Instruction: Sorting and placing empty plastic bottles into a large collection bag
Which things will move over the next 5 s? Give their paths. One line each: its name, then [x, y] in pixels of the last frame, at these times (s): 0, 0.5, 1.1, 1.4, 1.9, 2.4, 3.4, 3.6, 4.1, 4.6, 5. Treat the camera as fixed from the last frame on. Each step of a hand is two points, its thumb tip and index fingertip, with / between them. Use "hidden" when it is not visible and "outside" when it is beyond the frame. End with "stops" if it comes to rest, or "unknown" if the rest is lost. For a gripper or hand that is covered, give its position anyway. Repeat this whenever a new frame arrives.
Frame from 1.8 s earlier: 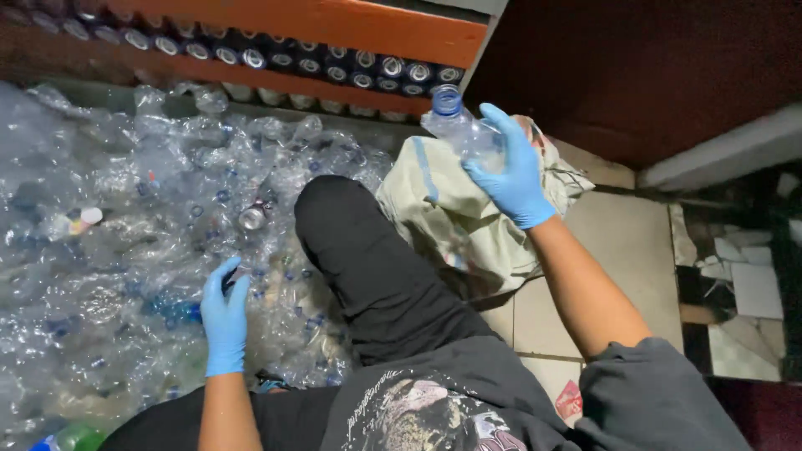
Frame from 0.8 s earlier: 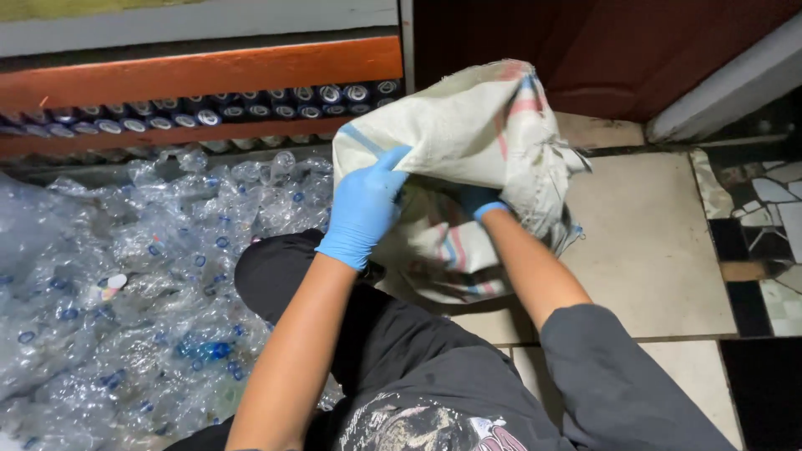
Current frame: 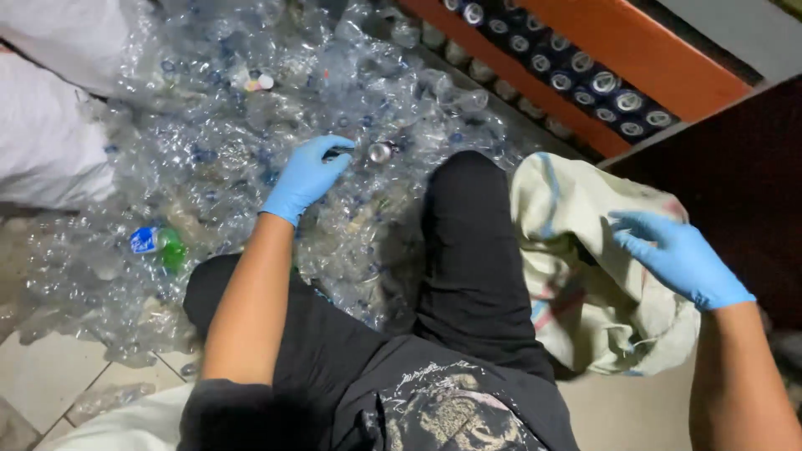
clear plastic bottle with blue neck ring: hidden hidden hidden [321, 140] [284, 179] [325, 145] [312, 154] [296, 159] [302, 150] [296, 133] [567, 90]
left hand: [349, 155]/[358, 146] [278, 151]/[281, 147] [264, 155]/[261, 142] [275, 170]/[266, 121] [246, 172]/[258, 158] [308, 110]/[307, 115] [293, 117]/[292, 115] [271, 118]/[279, 119] [286, 111]/[309, 118] [274, 104]/[282, 103] [307, 138]/[317, 127]
right hand: [613, 237]/[605, 221] [344, 177]/[347, 163] [315, 187]/[316, 167] [329, 105]/[327, 78] [327, 162]/[313, 193] [340, 176]/[343, 154] [328, 186]/[341, 171] [321, 188]/[325, 180] [315, 195]/[318, 189] [319, 163]/[339, 152] [508, 165]/[546, 146]

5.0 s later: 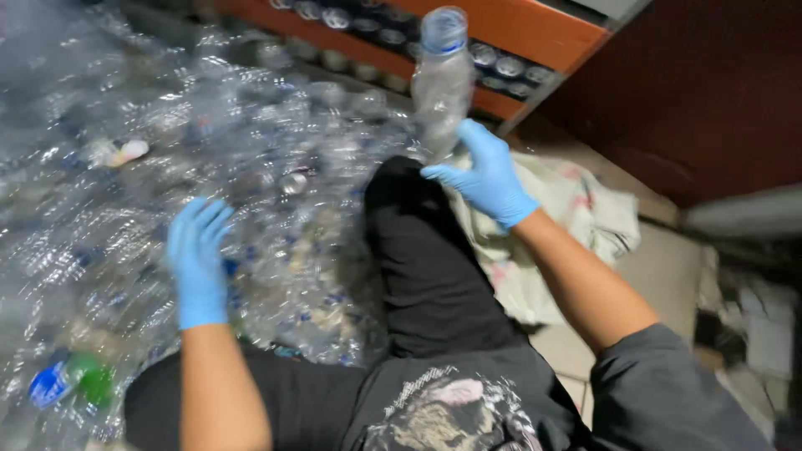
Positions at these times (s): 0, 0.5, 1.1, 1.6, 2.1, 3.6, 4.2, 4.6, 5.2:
woven sack with red and blue stripes: [545, 238] [545, 238] [548, 232] [546, 216] [549, 221] [520, 177] stops
clear plastic bottle with blue neck ring: [442, 85] [564, 260] [556, 206] [585, 156] [617, 156] hidden hidden hidden hidden
clear plastic bottle with blue neck ring: hidden hidden hidden hidden hidden hidden hidden [253, 209] [249, 191]
left hand: [190, 219]/[198, 200] [446, 252]/[452, 230] [512, 208]/[501, 198] [504, 186]/[512, 130] [512, 182]/[507, 124] [210, 238]/[197, 227] [158, 227]/[140, 216] [182, 228]/[161, 214] [283, 208]/[279, 214]
right hand: [415, 175]/[443, 145] [531, 262]/[540, 253] [540, 205]/[553, 202] [599, 169]/[621, 143] [615, 177]/[651, 132] [318, 162]/[291, 123] [313, 240]/[300, 225] [236, 208]/[251, 204] [220, 172]/[206, 160]

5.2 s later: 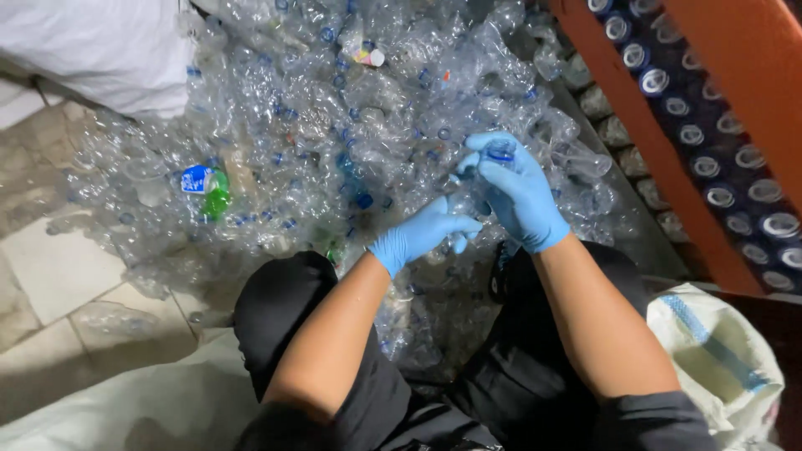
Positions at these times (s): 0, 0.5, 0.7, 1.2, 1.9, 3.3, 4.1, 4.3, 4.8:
woven sack with red and blue stripes: [712, 363] [712, 363] [712, 363] [712, 363] [712, 363] [712, 363] [662, 423] [724, 368] [724, 368]
clear plastic bottle with blue neck ring: [477, 190] [479, 216] [468, 192] [457, 178] [454, 196] outside hidden hidden hidden
left hand: [486, 222]/[474, 221] [469, 241]/[476, 236] [474, 220]/[472, 222] [459, 212]/[463, 213] [462, 230]/[465, 231] [431, 242]/[429, 240] [412, 257]/[410, 245] [405, 242]/[399, 226] [397, 206]/[392, 192]
right hand: [481, 165]/[474, 142] [480, 193]/[470, 188] [456, 161]/[459, 159] [442, 144]/[451, 141] [428, 192]/[428, 183] outside [704, 420]/[723, 415] [789, 417]/outside [502, 186]/[503, 165]

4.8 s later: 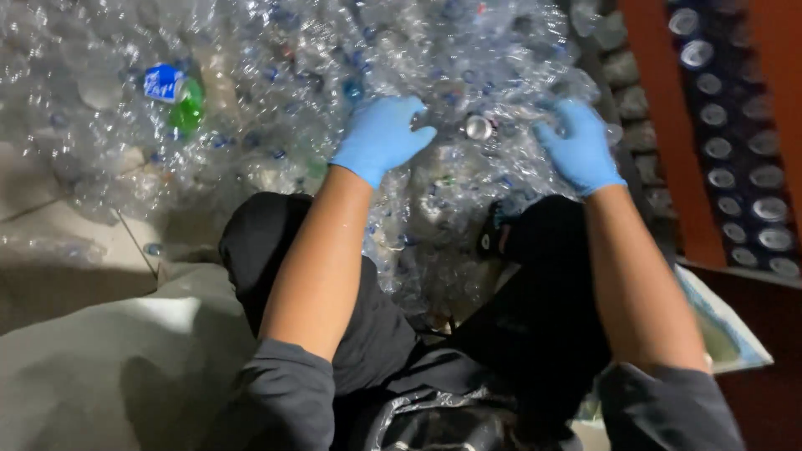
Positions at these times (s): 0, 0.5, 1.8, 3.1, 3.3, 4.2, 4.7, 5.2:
clear plastic bottle with blue neck ring: hidden [455, 214] [474, 107] [452, 109] [455, 121] [465, 143] [473, 181] [763, 228]
left hand: [431, 131]/[422, 117] [426, 134]/[416, 122] [485, 72]/[479, 73] [433, 55]/[442, 80] [448, 79]/[448, 96] [505, 100]/[489, 122] [516, 145]/[498, 151] [486, 123]/[490, 116]
right hand: [533, 128]/[537, 106] [465, 212]/[471, 197] [472, 138]/[479, 124] [455, 131]/[467, 87] [472, 128]/[472, 111] [447, 189]/[433, 171] [448, 218]/[445, 209] [733, 252]/[758, 229]

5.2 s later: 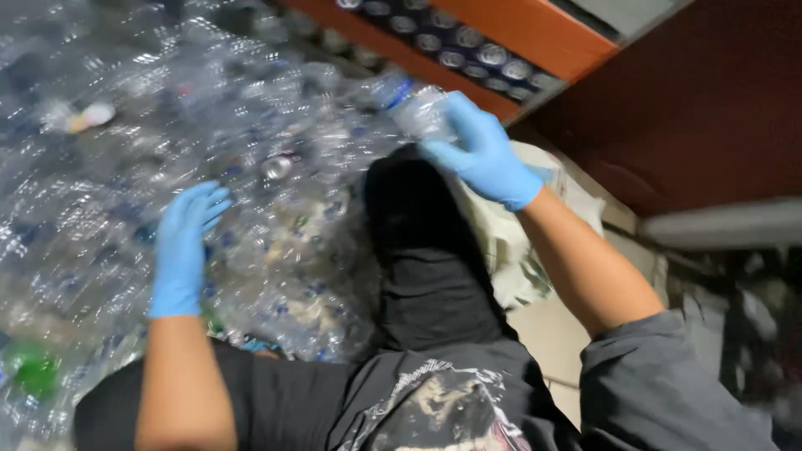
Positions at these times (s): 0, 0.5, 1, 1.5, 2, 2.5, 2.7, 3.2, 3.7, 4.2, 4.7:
woven sack with red and blue stripes: [526, 232] [526, 232] [515, 227] [516, 219] [626, 209] [621, 226] [613, 220] [519, 194] stops
clear plastic bottle with blue neck ring: [420, 110] [589, 269] [588, 249] [587, 228] [586, 208] hidden hidden hidden hidden hidden hidden
left hand: [207, 196]/[216, 182] [240, 241]/[243, 232] [242, 258]/[241, 254] [372, 243]/[374, 209] [496, 228]/[496, 229] [526, 277]/[558, 253] [519, 298]/[553, 253] [496, 272]/[506, 202] [190, 227]/[151, 206] [180, 211]/[155, 194] [192, 213]/[174, 200]
right hand: [418, 143]/[422, 112] [564, 256]/[590, 226] [531, 238]/[558, 215] [618, 207]/[617, 206] outside outside outside [736, 167]/[768, 118] [355, 101]/[334, 69] [281, 178]/[260, 134] [296, 177]/[287, 145]

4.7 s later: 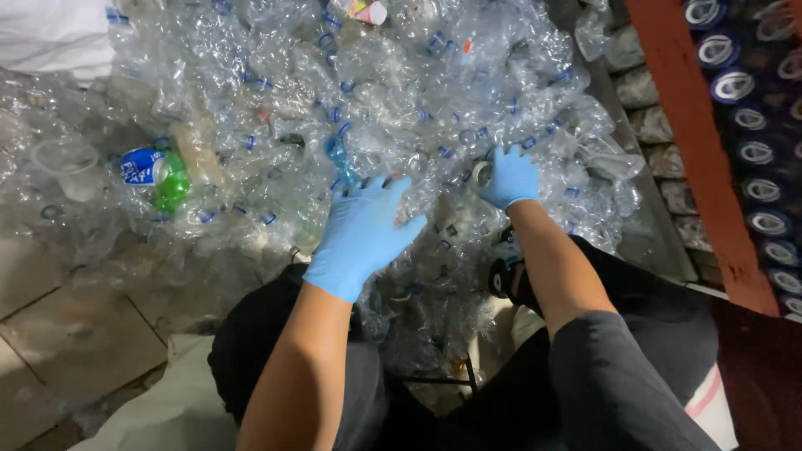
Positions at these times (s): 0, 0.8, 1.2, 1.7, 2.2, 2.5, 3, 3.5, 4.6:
dented purple aluminium can: [486, 174] [424, 158] [424, 202] [426, 183] [430, 180] [415, 171] [416, 211] [425, 192] [423, 181]
clear plastic bottle with blue neck ring: hidden [517, 244] [492, 319] [509, 286] [488, 284] [509, 300] hidden hidden hidden
left hand: [424, 216]/[409, 181] [457, 226]/[443, 163] [466, 239]/[462, 230] [474, 217]/[460, 185] [501, 278]/[477, 170] [476, 227]/[463, 169] [451, 207]/[438, 197] [475, 277]/[467, 185] [458, 193]/[445, 179]
right hand: [481, 189]/[499, 156] [499, 227]/[511, 198] [448, 301]/[481, 216] [469, 242]/[485, 190] [470, 210]/[477, 188] [460, 243]/[473, 202] [443, 270]/[445, 203] [438, 267]/[446, 211] [435, 261]/[463, 189]

